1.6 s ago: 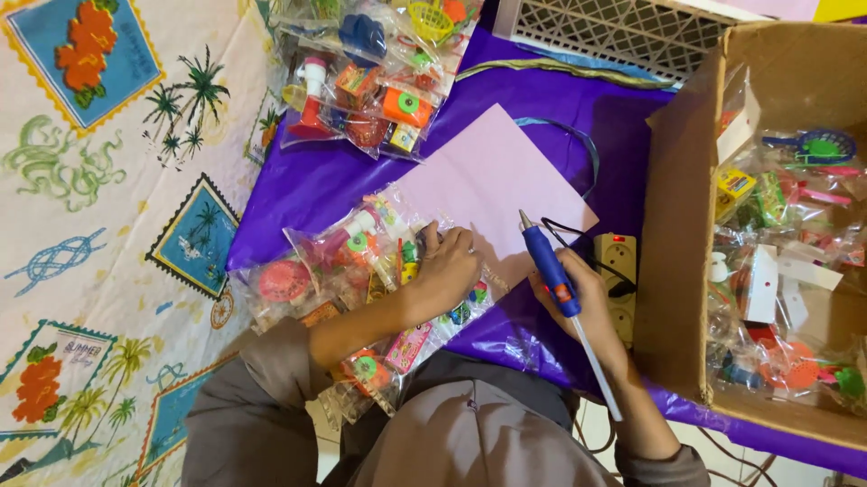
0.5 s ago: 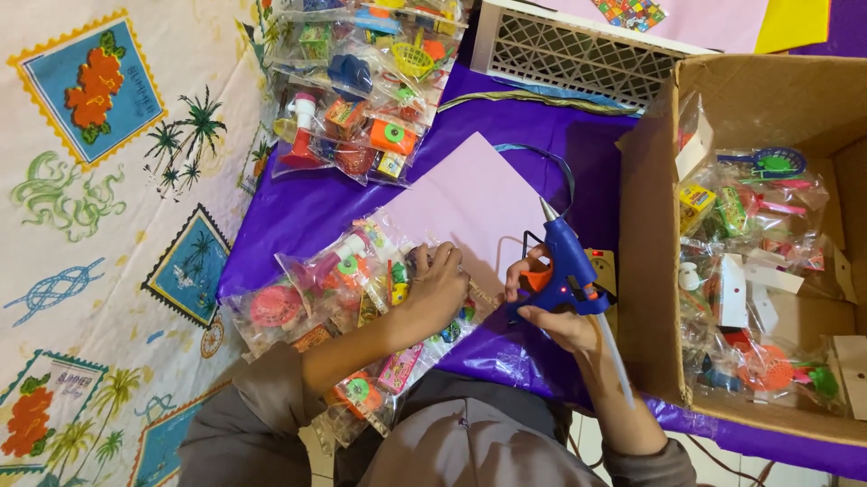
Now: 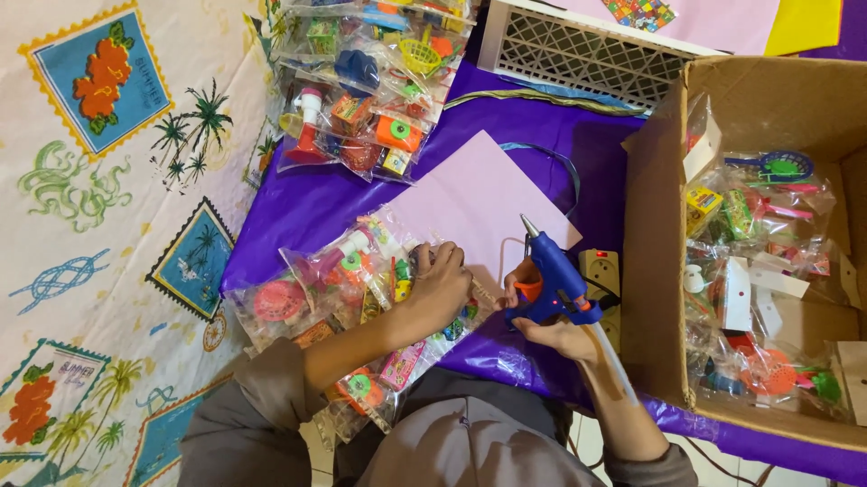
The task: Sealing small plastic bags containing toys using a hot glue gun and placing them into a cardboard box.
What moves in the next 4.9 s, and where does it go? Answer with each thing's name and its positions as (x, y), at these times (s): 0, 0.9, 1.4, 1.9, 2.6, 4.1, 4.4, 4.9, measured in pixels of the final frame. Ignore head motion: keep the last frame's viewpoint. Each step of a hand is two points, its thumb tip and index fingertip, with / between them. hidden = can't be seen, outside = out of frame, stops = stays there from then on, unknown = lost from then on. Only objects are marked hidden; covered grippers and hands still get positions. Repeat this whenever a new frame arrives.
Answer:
blue hot glue gun: (554, 273) (549, 258) (517, 262) (500, 269) (497, 270) (518, 273) (525, 281) (551, 301)
left hand: (464, 293)/(461, 284) (469, 316)/(468, 296) (465, 312)/(463, 295) (450, 267)/(443, 249) (436, 252)/(436, 239) (435, 294)/(439, 254) (446, 277)/(442, 252) (467, 324)/(474, 291)
right hand: (505, 325)/(508, 274) (502, 292)/(502, 270) (516, 295)/(516, 260) (528, 297)/(519, 267) (513, 310)/(496, 267) (525, 298)/(518, 268) (524, 305)/(519, 278) (543, 318)/(541, 295)

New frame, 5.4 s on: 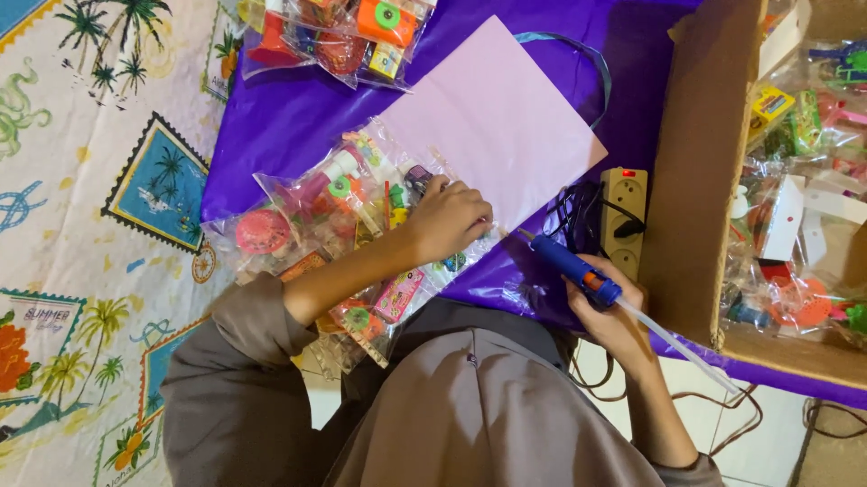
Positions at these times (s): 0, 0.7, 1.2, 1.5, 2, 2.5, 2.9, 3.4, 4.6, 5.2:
blue hot glue gun: (573, 268) (537, 270) (526, 286) (551, 284) (524, 192) (528, 185) stops
left hand: (486, 228)/(487, 222) (489, 211)/(487, 219) (485, 220)/(486, 220) (478, 241)/(482, 228) (483, 263)/(488, 240) (485, 263)/(488, 234) (486, 258)/(489, 226) (486, 261)/(489, 226) (461, 196)/(456, 190) (459, 202)/(453, 189)
right hand: (567, 289)/(570, 261) (539, 289)/(542, 262) (533, 298)/(536, 270) (551, 303)/(555, 270) (549, 224)/(541, 165) (547, 242)/(525, 198) (520, 267)/(496, 226) (521, 273)/(499, 235) (473, 233)/(464, 201) (490, 252)/(471, 210)

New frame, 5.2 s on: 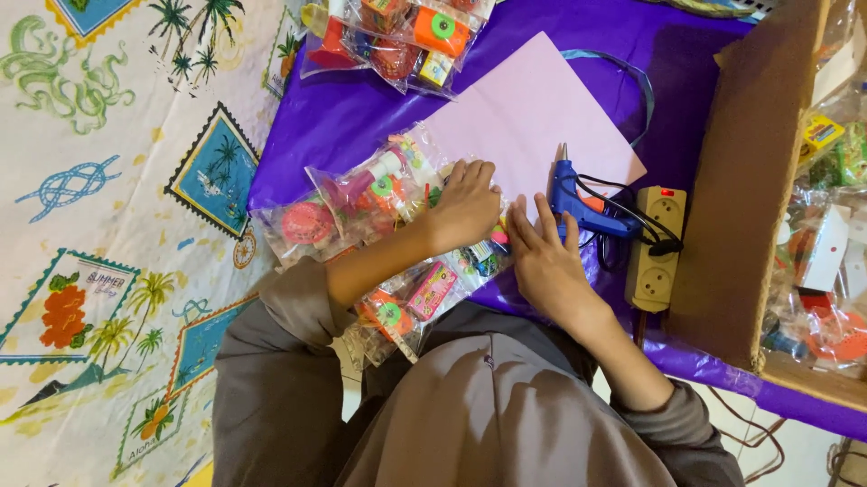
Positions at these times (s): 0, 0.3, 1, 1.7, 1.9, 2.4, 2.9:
right hand: (526, 259)/(510, 216) (524, 268)/(511, 228) (521, 265)/(512, 235) (519, 265)/(512, 235) (514, 268)/(509, 235) (524, 275)/(522, 234) (531, 281)/(527, 238)

